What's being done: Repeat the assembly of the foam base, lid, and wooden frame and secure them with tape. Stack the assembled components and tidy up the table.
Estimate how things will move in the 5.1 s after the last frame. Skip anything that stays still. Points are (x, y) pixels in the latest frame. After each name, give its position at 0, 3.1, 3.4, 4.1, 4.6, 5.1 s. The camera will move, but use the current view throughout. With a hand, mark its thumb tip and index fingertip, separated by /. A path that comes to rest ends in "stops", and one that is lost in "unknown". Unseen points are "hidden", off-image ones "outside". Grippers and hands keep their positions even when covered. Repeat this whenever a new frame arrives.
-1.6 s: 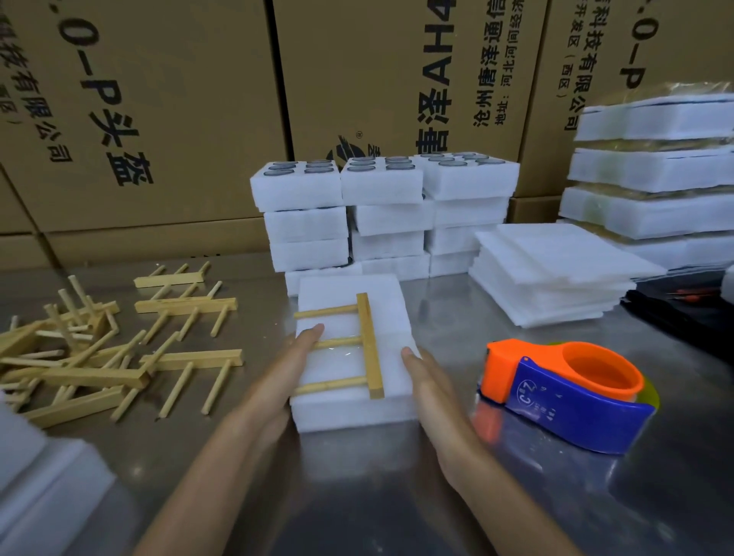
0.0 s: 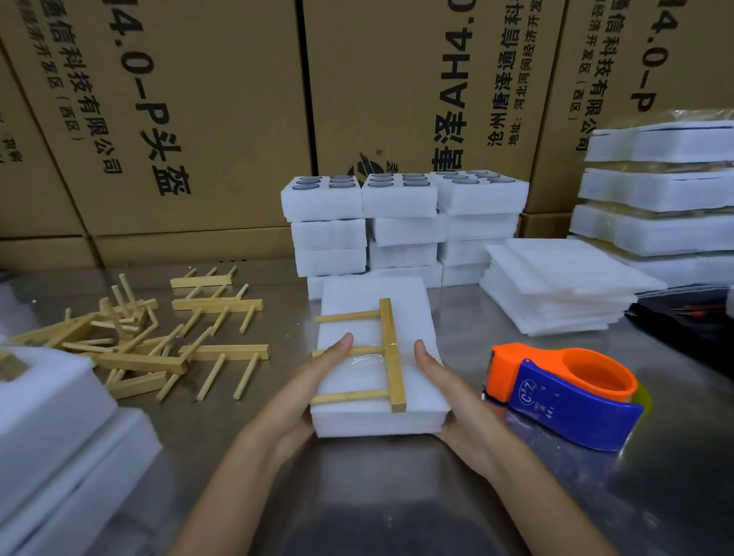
taped foam package with wooden frame: (376, 358) (62, 212) (214, 241) (255, 264) stops
three-peg wooden frame: (217, 310) (217, 310) (217, 310) (217, 310) (195, 306) (139, 325)
three-peg wooden frame: hidden hidden hidden (202, 293) (199, 295) (188, 314)
right hand: (410, 345)/(390, 348) (123, 194)/(119, 219) (237, 230)/(241, 248) (264, 257)/(287, 243) (230, 296)/(231, 290) (175, 318)/(184, 316)

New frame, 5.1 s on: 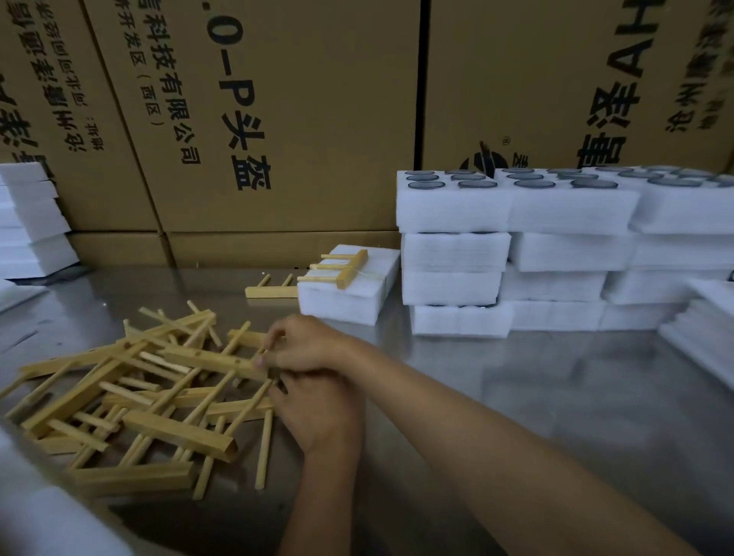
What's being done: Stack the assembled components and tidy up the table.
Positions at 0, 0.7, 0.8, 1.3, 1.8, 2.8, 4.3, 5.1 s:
white foam base with six cups: (452, 202) (431, 186) (432, 177) (513, 432) (556, 470) outside (590, 544) outside
thin white foam sheet: outside outside outside outside outside (632, 484) (573, 448) (584, 474)
three-peg wooden frame: (224, 418) (224, 418) (224, 418) (224, 418) (224, 418) (224, 418) (439, 350) (531, 406)
left hand: (332, 370)/(303, 356) (372, 364)/(372, 357) (366, 341)/(369, 346) (458, 374)/(460, 365) (499, 408)/(511, 378) (492, 414)/(502, 415) (449, 403)/(464, 412) (496, 417)/(506, 393)
right hand: (254, 358)/(264, 353) (445, 193)/(451, 163) (452, 194)/(456, 158) (590, 535)/(577, 455) outside (488, 533)/(523, 538) (459, 299)/(423, 323) (578, 386)/(599, 373)

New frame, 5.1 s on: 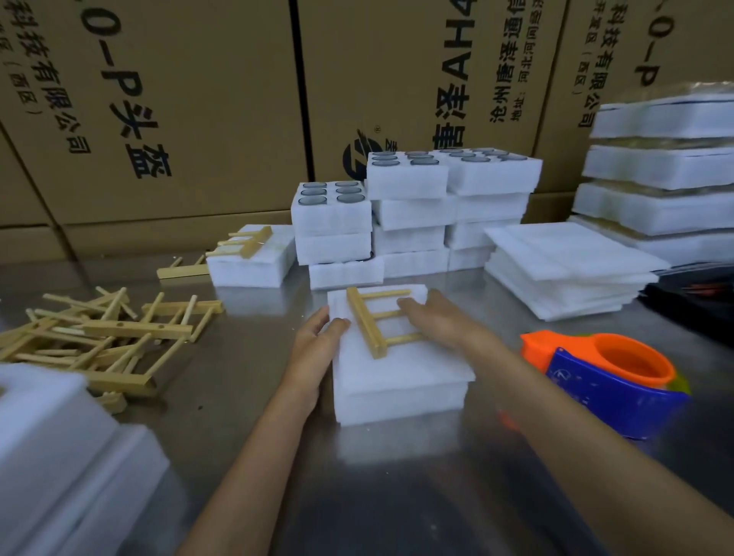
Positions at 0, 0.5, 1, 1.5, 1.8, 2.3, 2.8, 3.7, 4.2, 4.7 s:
orange and blue tape dispenser: (604, 378) (583, 380) (596, 378) (602, 350) (567, 331) (503, 275) (502, 277) (517, 294) (513, 312) (507, 314)
left hand: (349, 322)/(356, 307) (369, 288)/(372, 261) (513, 354)/(533, 352) (525, 316)/(532, 312) (495, 289)/(499, 297) (301, 206)/(301, 217) (293, 274)/(287, 282) (244, 311)/(243, 321) (277, 342)/(284, 332) (329, 337)/(300, 342)
right hand: (402, 297)/(425, 291) (572, 330)/(607, 361) (589, 340)/(608, 385) (633, 301)/(629, 355) (589, 276)/(590, 329) (489, 210)/(500, 251) (457, 225)/(485, 245) (463, 247)/(486, 262) (459, 265)/(487, 281) (453, 270)/(482, 284)

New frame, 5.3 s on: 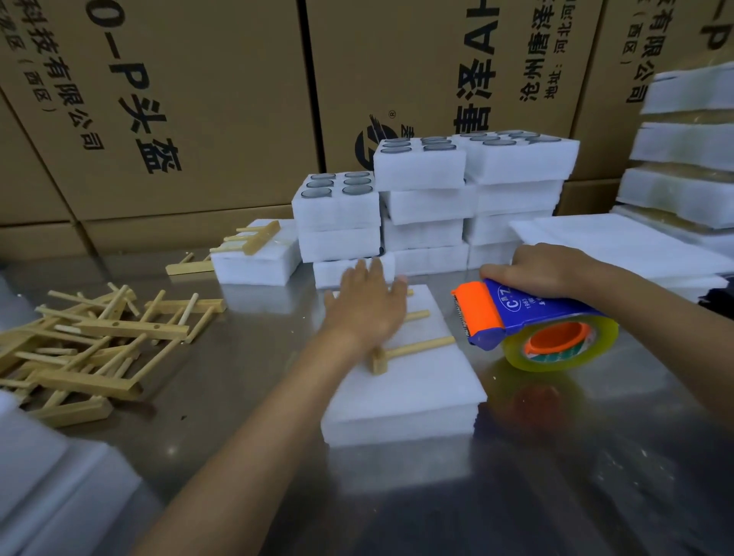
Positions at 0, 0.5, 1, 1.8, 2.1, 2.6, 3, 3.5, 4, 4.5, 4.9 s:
white foam base with six cups: (399, 415) (399, 415) (399, 415) (399, 415) (399, 415) (399, 415) (399, 415) (399, 415) (348, 407) (307, 364) (247, 320)
thin white foam sheet: (399, 361) (399, 361) (399, 361) (399, 361) (399, 361) (399, 361) (399, 361) (399, 361) (346, 350) (288, 311) (234, 278)
three-peg wooden frame: (390, 324) (402, 326) (406, 326) (381, 327) (381, 327) (381, 327) (381, 327) (381, 327) (343, 322) (279, 280) (265, 255)
orange and blue tape dispenser: (537, 322) (544, 307) (597, 339) (557, 348) (550, 347) (577, 378) stops
left hand: (400, 278)/(375, 258) (416, 303)/(389, 280) (423, 311)/(403, 276) (477, 329)/(488, 347) (494, 318)/(495, 334) (488, 309)/(500, 321) (475, 304)/(499, 317) (314, 318)/(324, 337) (312, 320)/(318, 324) (260, 296)/(277, 291) (245, 298)/(229, 288)
right hand: (476, 265)/(508, 286) (483, 248)/(520, 264) (541, 278)/(584, 291) (508, 292)/(542, 295) (502, 296)/(534, 298) (581, 332)/(615, 338) (494, 309)/(503, 276) (444, 355)/(448, 319) (411, 346)/(416, 352) (338, 285)/(349, 281) (313, 279)/(307, 280)

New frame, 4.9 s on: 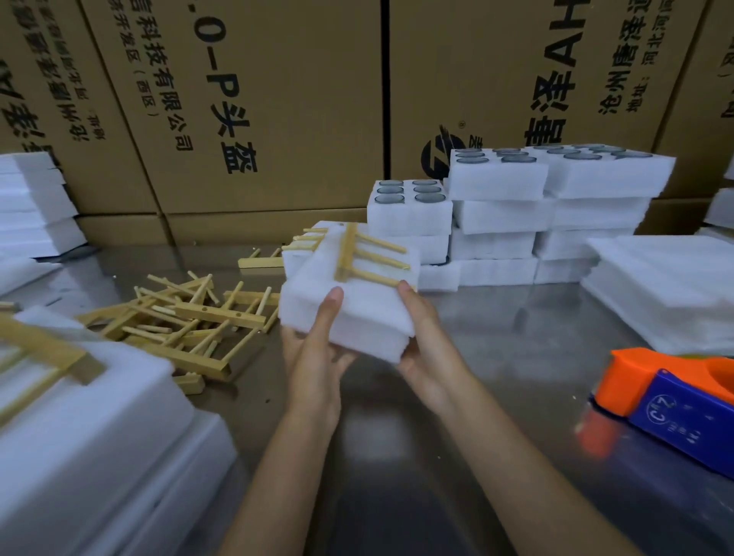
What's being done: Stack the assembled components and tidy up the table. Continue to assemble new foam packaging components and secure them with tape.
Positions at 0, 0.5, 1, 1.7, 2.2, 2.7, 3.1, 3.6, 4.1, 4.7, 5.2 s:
white foam base with six cups: (346, 315) (317, 207) (332, 218) (324, 223) stops
thin white foam sheet: (350, 275) (318, 183) (333, 199) (327, 205) stops
three-peg wooden frame: (364, 256) (309, 173) (324, 194) stops
white foam base with six cups: (409, 206) (409, 206) (409, 206) (413, 203) (387, 198) (384, 272) (464, 339) (464, 347) (464, 347) (468, 402) (489, 404)
thin white foam sheet: (671, 268) (671, 268) (671, 268) (671, 268) (671, 268) (671, 268) (671, 268) (699, 267) (583, 230) (450, 336) (448, 330)
thin white foam sheet: hidden hidden hidden hidden hidden hidden hidden hidden (623, 304) (673, 334) (673, 334)
left hand: (340, 294)/(319, 284) (293, 200)/(289, 210) (306, 203)/(299, 224) (412, 195)/(402, 216) (346, 174)/(336, 196) (328, 286)/(335, 277) (428, 344)/(411, 350) (381, 350)/(392, 356) (386, 353)/(399, 360) (436, 350)/(411, 321) (305, 307)/(284, 295)
right hand: (401, 281)/(389, 282) (386, 310)/(374, 314) (383, 311)/(368, 321) (385, 313)/(368, 322) (387, 314)/(369, 324) (456, 304)/(421, 307) (500, 297)/(483, 305) (658, 276)/(714, 257) (644, 269)/(635, 269) (474, 328)/(480, 308) (470, 331)/(489, 312)

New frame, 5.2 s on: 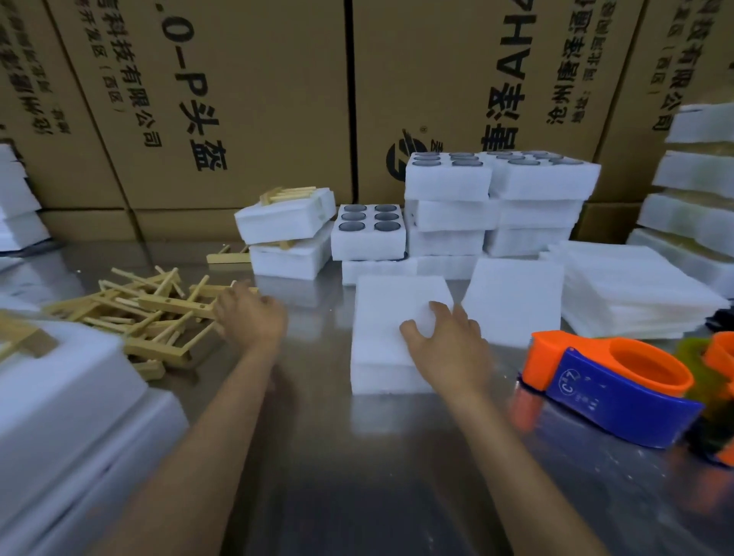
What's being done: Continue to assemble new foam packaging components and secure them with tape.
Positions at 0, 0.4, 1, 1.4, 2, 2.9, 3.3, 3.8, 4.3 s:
three-peg wooden frame: (181, 310) (200, 306) (384, 244) (395, 295) (399, 304) stops
orange and blue tape dispenser: (611, 384) (611, 384) (611, 384) (611, 384) (588, 375) (523, 327) (498, 267) (553, 288) (547, 295)
left hand: (264, 298)/(246, 287) (239, 311)/(230, 303) (366, 217)/(369, 219) (375, 280)/(387, 279) (459, 272)/(474, 259) (455, 305)/(486, 309) (346, 211)/(362, 218) (307, 270)/(299, 272) (351, 323)/(351, 317)
right hand: (412, 317)/(433, 301) (414, 316)/(435, 297) (415, 316)/(434, 301) (424, 321)/(436, 298) (609, 347)/(617, 386) (569, 266)/(567, 314) (511, 210)/(522, 252) (527, 232)/(561, 248) (505, 238)/(541, 250)

